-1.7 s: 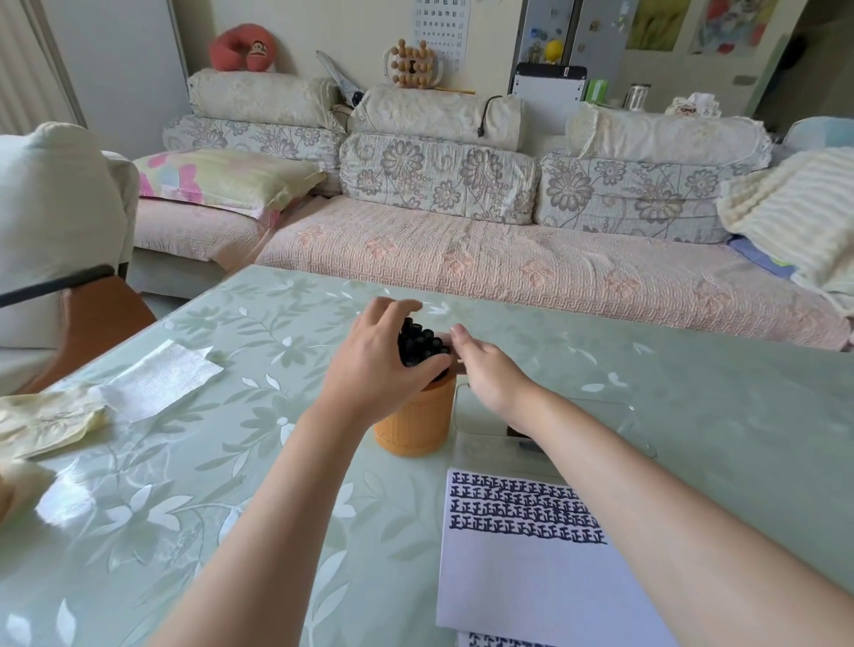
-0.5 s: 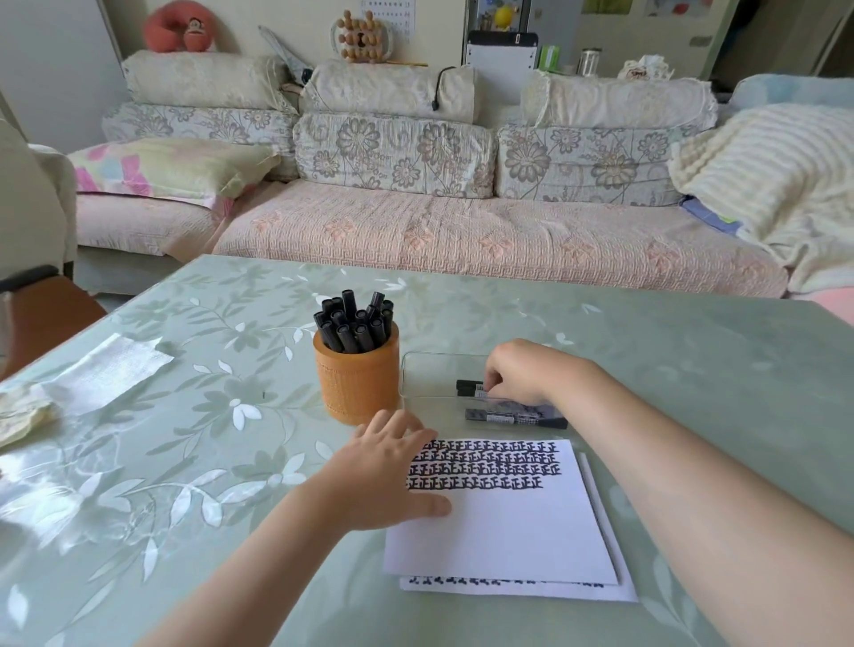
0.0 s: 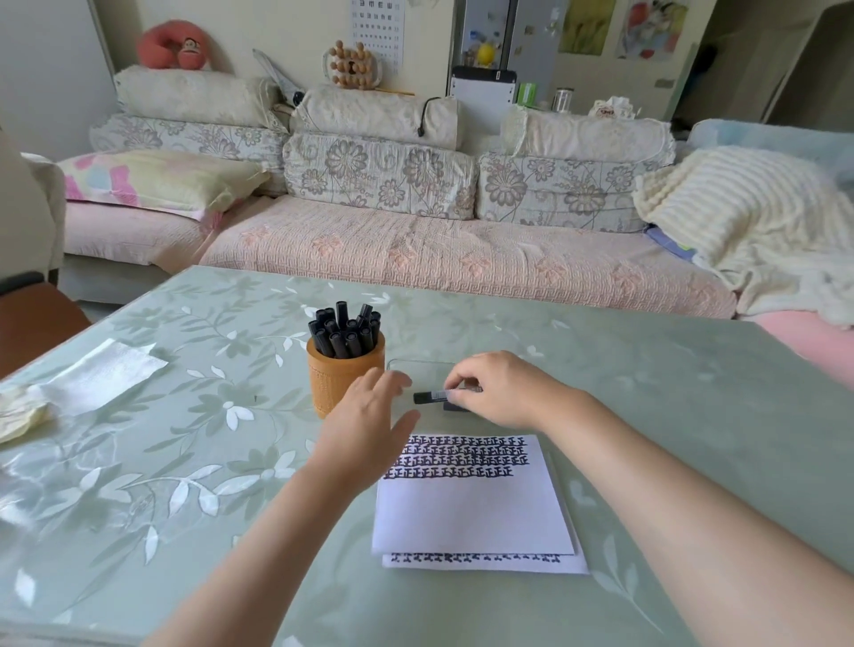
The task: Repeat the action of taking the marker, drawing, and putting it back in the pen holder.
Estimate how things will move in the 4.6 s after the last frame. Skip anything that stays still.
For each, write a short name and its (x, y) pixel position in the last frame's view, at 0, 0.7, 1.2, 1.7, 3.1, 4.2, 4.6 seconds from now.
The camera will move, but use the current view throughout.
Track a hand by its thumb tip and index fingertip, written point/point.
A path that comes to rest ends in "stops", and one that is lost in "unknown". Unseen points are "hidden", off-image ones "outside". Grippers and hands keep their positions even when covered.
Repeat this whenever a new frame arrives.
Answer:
black marker: (444, 396) (472, 425) (489, 449) (489, 444) (503, 423) (564, 464) (562, 469)
black marker cap: hidden (467, 483) (465, 445) (477, 447) (377, 429) (375, 436) (375, 436)
left hand: (418, 410)/(411, 383) (474, 461)/(462, 466) (463, 453)/(479, 431) (467, 448)/(455, 467) (373, 422)/(373, 413) (522, 512)/(516, 494) (520, 512)/(514, 494)
right hand: (450, 391)/(445, 392) (468, 406)/(460, 404) (487, 453)/(493, 471) (503, 447)/(487, 434) (526, 441)/(510, 449) (530, 464)/(539, 467) (529, 465)/(545, 474)

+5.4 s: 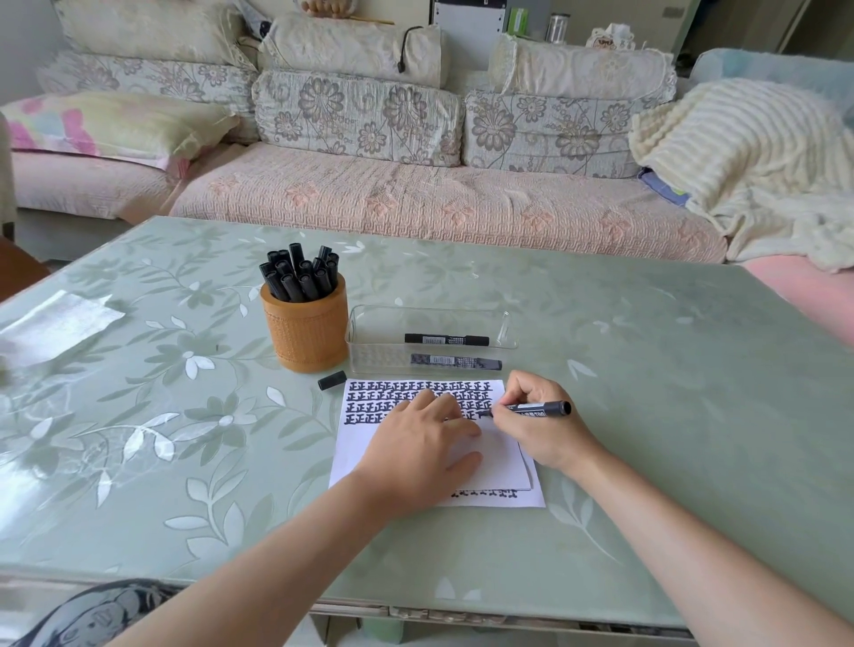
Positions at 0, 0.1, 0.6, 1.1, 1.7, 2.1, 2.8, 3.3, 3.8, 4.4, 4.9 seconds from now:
black marker: (530, 410) (526, 413) (537, 401) (491, 380) (413, 361) (419, 368) (406, 382) (376, 348) (365, 236) (335, 259) (322, 258)
black marker cap: (332, 380) (332, 380) (332, 380) (332, 374) (333, 366) (353, 369) (376, 383) (357, 343) hidden hidden hidden
left hand: (479, 451)/(476, 434) (478, 449)/(475, 433) (478, 451)/(477, 432) (369, 372)/(376, 359) (327, 368)/(335, 354) (348, 373)/(360, 365) (368, 383)/(374, 385) (348, 330)/(353, 315) (286, 257)/(247, 229) (318, 290)/(288, 235) (321, 275)/(297, 236)
right hand: (497, 408)/(513, 414) (494, 411)/(509, 417) (502, 402)/(519, 406) (469, 381)/(448, 365) (422, 381)/(424, 361) (428, 373)/(416, 362) (399, 388)/(400, 381) (387, 351)/(376, 346) (371, 233)/(369, 229) (333, 270)/(329, 226) (324, 251)/(316, 243)

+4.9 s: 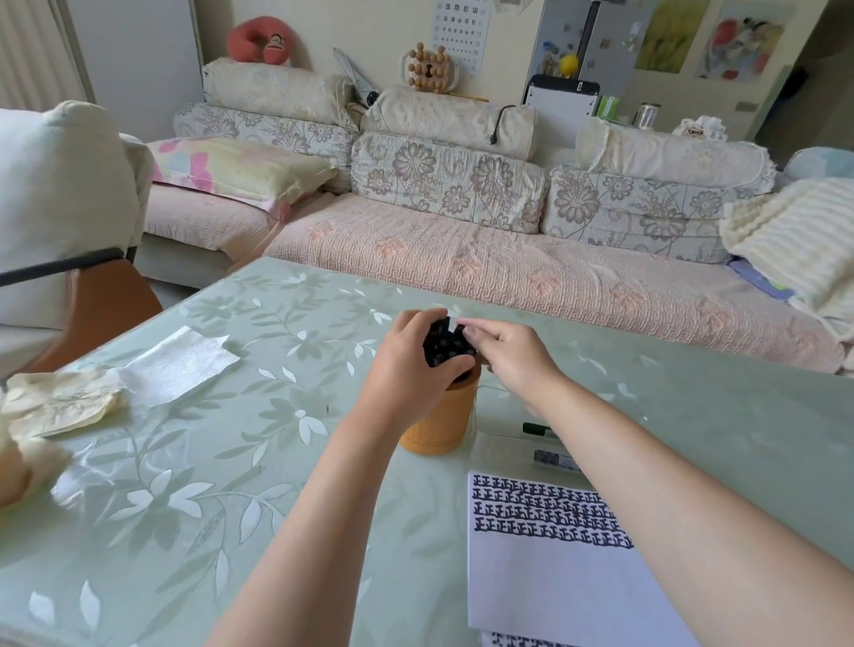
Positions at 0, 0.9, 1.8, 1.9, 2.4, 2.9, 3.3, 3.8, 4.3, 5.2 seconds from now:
black marker: (542, 431) (551, 436) (567, 430) (574, 435) (634, 483) (613, 517) (608, 518) (604, 510) (628, 503) (650, 488)
black marker cap: hidden hidden (582, 437) (590, 447) (724, 601) (693, 561) (673, 550) (671, 539) (575, 487) (520, 507)
left hand: (468, 357)/(445, 311) (543, 444)/(541, 402) (537, 430)/(545, 417) (544, 437)/(551, 422) (621, 503)/(615, 482) (631, 535)/(636, 513) (615, 525)/(597, 528) (612, 517)/(599, 514) (524, 464)/(530, 453) (573, 511)/(581, 501)
right hand: (467, 329)/(455, 318) (587, 435)/(559, 432) (575, 459)/(571, 432) (586, 459)/(586, 440) (649, 460)/(633, 467) (635, 520)/(638, 542) (632, 525)/(617, 525) (630, 514)/(656, 547) (641, 513)/(624, 499) (680, 516)/(648, 504)

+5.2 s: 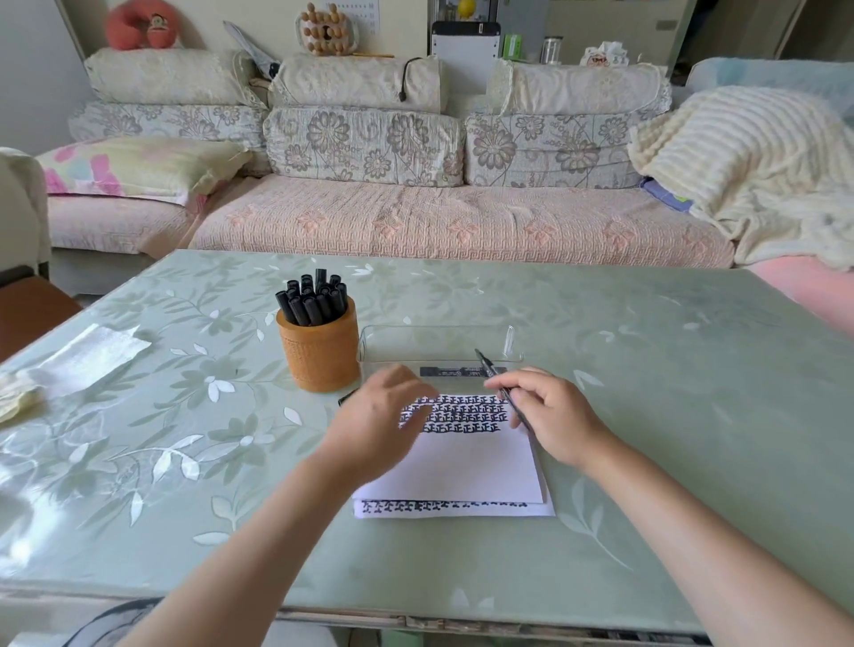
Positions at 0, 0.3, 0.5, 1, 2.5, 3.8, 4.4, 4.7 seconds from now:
black marker: (499, 379) (526, 403) (541, 395) (537, 415) (534, 423) (415, 382) (410, 394) (407, 403)
black marker cap: (346, 398) (346, 398) (346, 398) (346, 398) (346, 398) (326, 406) (351, 398) (358, 405)
white paper sheet with rows of black characters: (451, 451) (443, 450) (430, 448) stops
left hand: (425, 405)/(434, 397) (486, 467)/(491, 458) (471, 464)/(479, 453) (477, 464)/(481, 442) (478, 464)/(483, 441) (332, 405)/(329, 397) (362, 397)/(373, 395) (372, 405)/(381, 402)
right hand: (519, 395)/(486, 389) (503, 420)/(499, 396) (519, 391)/(512, 389) (500, 419)/(518, 423) (501, 428)/(520, 426) (422, 401)/(417, 379) (422, 397)/(407, 389) (409, 414)/(400, 396)

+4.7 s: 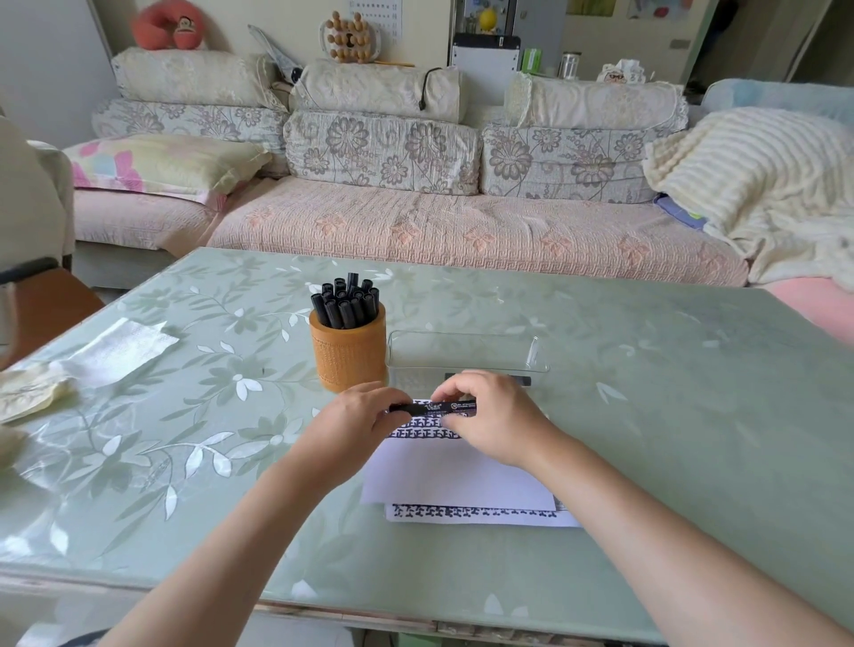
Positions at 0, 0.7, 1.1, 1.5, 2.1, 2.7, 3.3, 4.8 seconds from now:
black marker: (439, 408) (413, 390) (425, 314) (388, 281) (366, 288) hidden hidden hidden
black marker: (454, 376) (454, 376) (454, 376) (454, 376) (454, 376) (454, 376) (481, 374) (501, 367)
black marker cap: (402, 408) (388, 384) hidden hidden hidden hidden hidden hidden
left hand: (405, 409)/(414, 407) (400, 388)/(405, 383) (336, 315)/(314, 279) (345, 317)/(320, 274) (356, 310)/(323, 278) (366, 313)/(338, 274) (438, 352)/(442, 337) (473, 394)/(475, 394)
right hand: (441, 420)/(432, 401) (422, 395)/(408, 403) (423, 309)/(423, 305) (382, 288)/(385, 283) (372, 287)/(357, 267) (412, 308)/(385, 285) (468, 377)/(464, 369) (487, 344)/(481, 353)

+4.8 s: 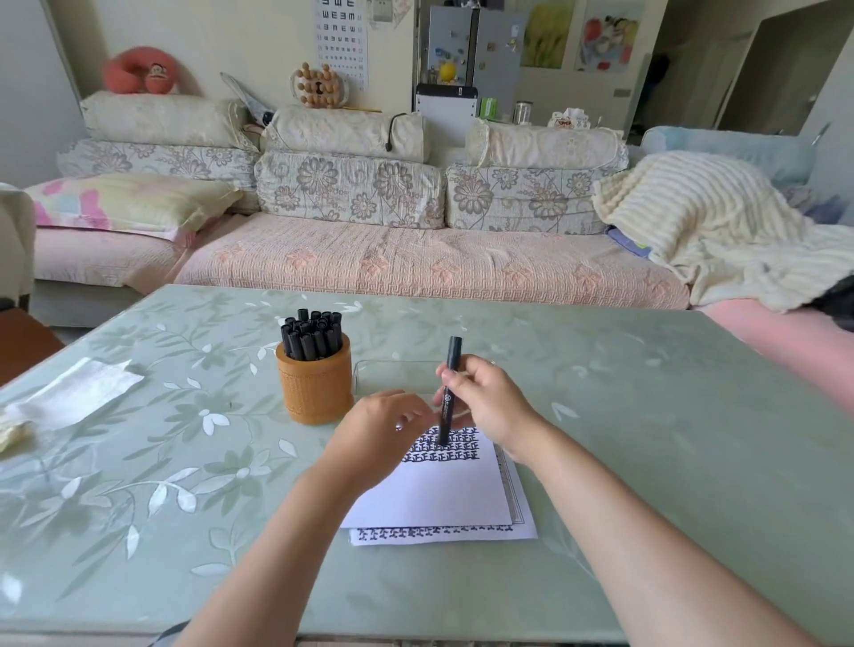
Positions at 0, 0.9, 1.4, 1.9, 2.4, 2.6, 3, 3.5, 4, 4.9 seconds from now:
black marker: (450, 391) (409, 434) (416, 411) (409, 415) (460, 424) (508, 430) (528, 432) (523, 441) (520, 447) (526, 444)
black marker cap: (444, 435) (395, 435) (315, 419) (324, 438) (325, 429) stops
left hand: (431, 417)/(433, 418) (396, 439)/(388, 446) (317, 426)/(325, 419) (330, 432)/(325, 429) (401, 435)/(405, 429) (448, 469)/(452, 461) (482, 490)/(484, 479) (482, 494)/(480, 471) stops
right hand: (442, 371)/(438, 379) (416, 434)/(412, 434) (433, 410)/(433, 429) (434, 422)/(412, 413) (484, 439)/(444, 422) (482, 429)/(491, 438) (496, 438)/(504, 441) (490, 446)/(509, 449) (492, 451)/(507, 452) (496, 453)/(510, 451)

